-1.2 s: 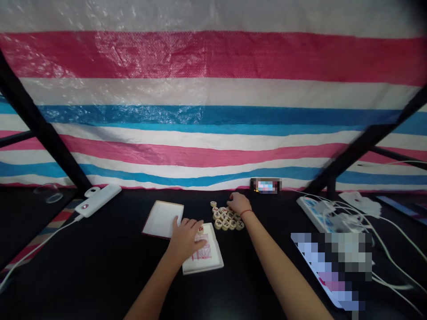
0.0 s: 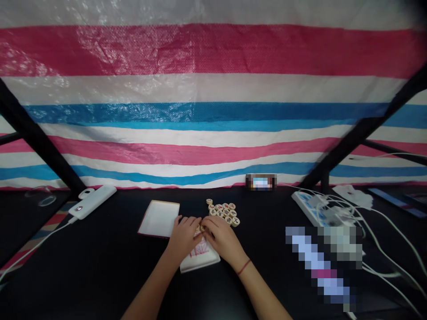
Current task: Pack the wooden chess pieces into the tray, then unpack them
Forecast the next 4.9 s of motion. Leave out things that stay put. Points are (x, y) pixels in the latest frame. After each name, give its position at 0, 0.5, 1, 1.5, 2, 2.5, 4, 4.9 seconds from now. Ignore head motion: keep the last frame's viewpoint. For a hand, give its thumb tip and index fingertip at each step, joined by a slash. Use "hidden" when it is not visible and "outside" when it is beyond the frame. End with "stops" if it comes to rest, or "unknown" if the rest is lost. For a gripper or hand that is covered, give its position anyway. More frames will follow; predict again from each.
round wooden chess piece: (209, 202) (209, 202) (210, 198) (208, 201) (185, 220) (183, 244) (180, 240) (180, 240)
round wooden chess piece: (211, 207) (211, 207) (210, 207) (209, 207) (189, 215) (199, 216) hidden hidden
left hand: (200, 231)/(203, 221) (202, 231)/(201, 224) (202, 227)/(201, 216) (183, 215)/(184, 211) (185, 224)/(188, 215) (184, 247)/(186, 245) (181, 246)/(190, 227) (181, 241)/(190, 229)
right hand: (207, 231)/(202, 229) (210, 227)/(204, 225) (208, 199)/(209, 197) (208, 208)/(208, 203) (185, 219)/(185, 214) (196, 219)/(196, 212) (215, 208)/(211, 205) (216, 208)/(216, 203)

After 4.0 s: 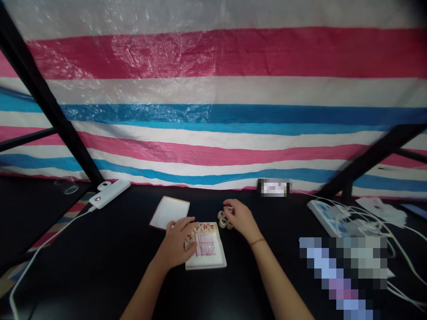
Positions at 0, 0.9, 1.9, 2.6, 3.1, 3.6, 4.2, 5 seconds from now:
round wooden chess piece: hidden (226, 203) (193, 231) (195, 236) (191, 240) stops
round wooden chess piece: hidden hidden (212, 217) (206, 231) (198, 237) stops
left hand: (190, 243)/(199, 226) (190, 239)/(199, 228) (195, 232)/(197, 229) (194, 243)/(201, 227) (191, 243)/(200, 223) (195, 243)/(202, 229) stops
right hand: (225, 209)/(221, 206) (225, 210)/(225, 205) (210, 217)/(208, 212) (205, 235)/(202, 226) (200, 243)/(199, 240) (216, 223)/(215, 224) (232, 211)/(232, 208) (228, 204)/(228, 203)

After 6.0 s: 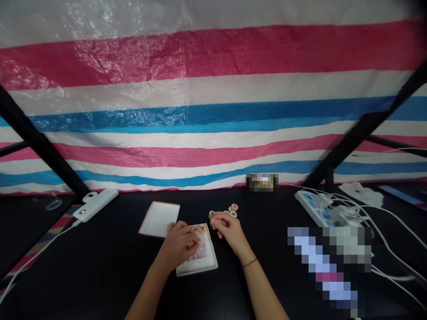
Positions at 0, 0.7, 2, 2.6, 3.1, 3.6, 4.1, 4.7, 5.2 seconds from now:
round wooden chess piece: (215, 223) (200, 235) (196, 238) hidden hidden hidden hidden hidden hidden
round wooden chess piece: (234, 207) (234, 207) (231, 201) (194, 231) (202, 238) (205, 239) (204, 240) hidden hidden
round wooden chess piece: hidden hidden (231, 206) (199, 225) (215, 221) (215, 220) (214, 223) (207, 239) (204, 238)
left hand: (196, 243)/(197, 246) (197, 245)/(199, 227) (193, 244)/(200, 229) (194, 233)/(198, 221) (203, 242)/(206, 235) (206, 245)/(205, 242) (206, 243)/(205, 240) (203, 251)/(204, 231) (195, 254)/(192, 238)
right hand: (211, 220)/(212, 221) (201, 236)/(198, 234) (229, 207)/(228, 203) (192, 228)/(195, 224) (216, 215)/(216, 217) (216, 217)/(215, 217) (216, 225)/(211, 219) (211, 244)/(207, 243) (207, 244)/(205, 243)

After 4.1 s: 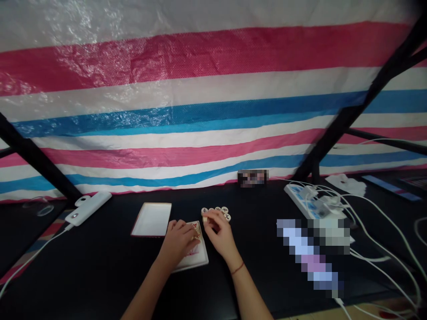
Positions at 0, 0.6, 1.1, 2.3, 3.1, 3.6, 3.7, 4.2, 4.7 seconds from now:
round wooden chess piece: (206, 220) (199, 235) stops
left hand: (198, 239)/(197, 236) (195, 247)/(195, 227) (187, 250)/(184, 235) (179, 243)/(177, 235) (171, 241)/(173, 236) (175, 244)/(176, 237) (176, 243)/(176, 232) (185, 239)/(187, 225) (177, 242)/(178, 222)
right hand: (206, 221)/(201, 216) (202, 240)/(197, 238) (198, 240)/(196, 238) (199, 240)/(196, 239) (201, 241)/(196, 239) (199, 240)/(195, 238) (199, 241)/(195, 237) (199, 239)/(196, 236) (202, 209)/(203, 205)

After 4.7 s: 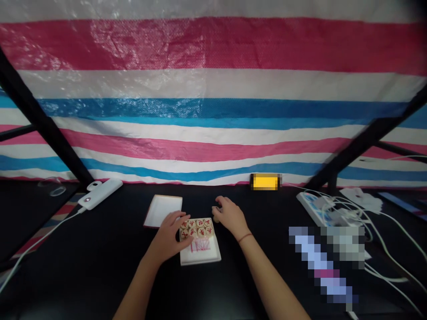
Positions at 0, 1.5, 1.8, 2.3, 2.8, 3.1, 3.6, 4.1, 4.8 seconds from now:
round wooden chess piece: hidden (206, 213) (207, 215) (196, 225) (186, 238) (185, 239) hidden hidden hidden
round wooden chess piece: hidden (213, 214) (214, 215) (202, 221) (205, 217) (204, 218) (188, 237) stops
left hand: (189, 236)/(192, 217) (186, 233)/(192, 215) (189, 232)/(192, 213) (198, 228)/(201, 219) (187, 242)/(190, 240) (186, 240)/(188, 243) (180, 226)/(186, 226) (180, 225)/(184, 226) (183, 227)/(188, 228)
right hand: (216, 207)/(216, 203) (206, 214)/(204, 206) (206, 217)/(204, 210) (200, 225)/(199, 217) (203, 221)/(202, 216) (203, 223)/(202, 217) (191, 243)/(188, 242) (189, 244)/(185, 235) (222, 209)/(220, 206)

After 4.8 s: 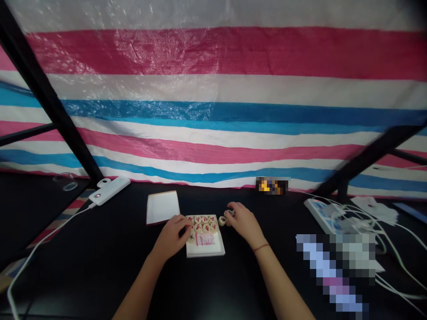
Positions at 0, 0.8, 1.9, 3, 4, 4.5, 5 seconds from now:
round wooden chess piece: (229, 213) (220, 210) (200, 237) hidden hidden hidden hidden
round wooden chess piece: (230, 210) (225, 207) (218, 223) (200, 234) (200, 234) hidden hidden
round wooden chess piece: hidden hidden (236, 213) (236, 213) (233, 207) (207, 226) (213, 240)
round wooden chess piece: hidden hidden hidden hidden (235, 211) (212, 222) (223, 219)
left hand: (190, 227)/(194, 228) (190, 228)/(193, 219) (199, 242)/(204, 234) (196, 239)/(202, 221) (196, 236)/(199, 214) (207, 228)/(212, 218) (212, 243)/(211, 243)
right hand: (227, 211)/(226, 209) (217, 210)/(216, 207) (218, 223)/(217, 219) (205, 237)/(205, 235) (232, 213)/(232, 208) (206, 226)/(205, 218) (224, 216)/(222, 215)

